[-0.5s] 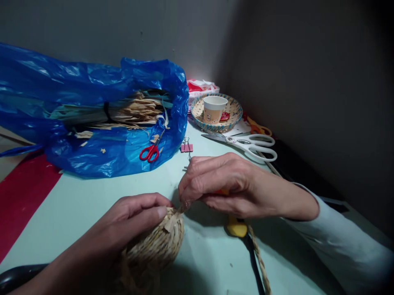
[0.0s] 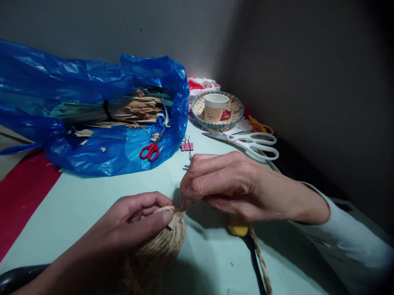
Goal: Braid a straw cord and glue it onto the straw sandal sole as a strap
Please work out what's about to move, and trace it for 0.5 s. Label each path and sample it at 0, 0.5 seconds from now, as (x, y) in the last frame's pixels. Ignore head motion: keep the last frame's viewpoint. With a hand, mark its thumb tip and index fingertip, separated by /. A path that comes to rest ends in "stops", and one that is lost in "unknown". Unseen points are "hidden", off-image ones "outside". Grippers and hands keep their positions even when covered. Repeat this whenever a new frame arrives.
left hand: (182, 208)/(174, 222) (184, 218)/(173, 215)

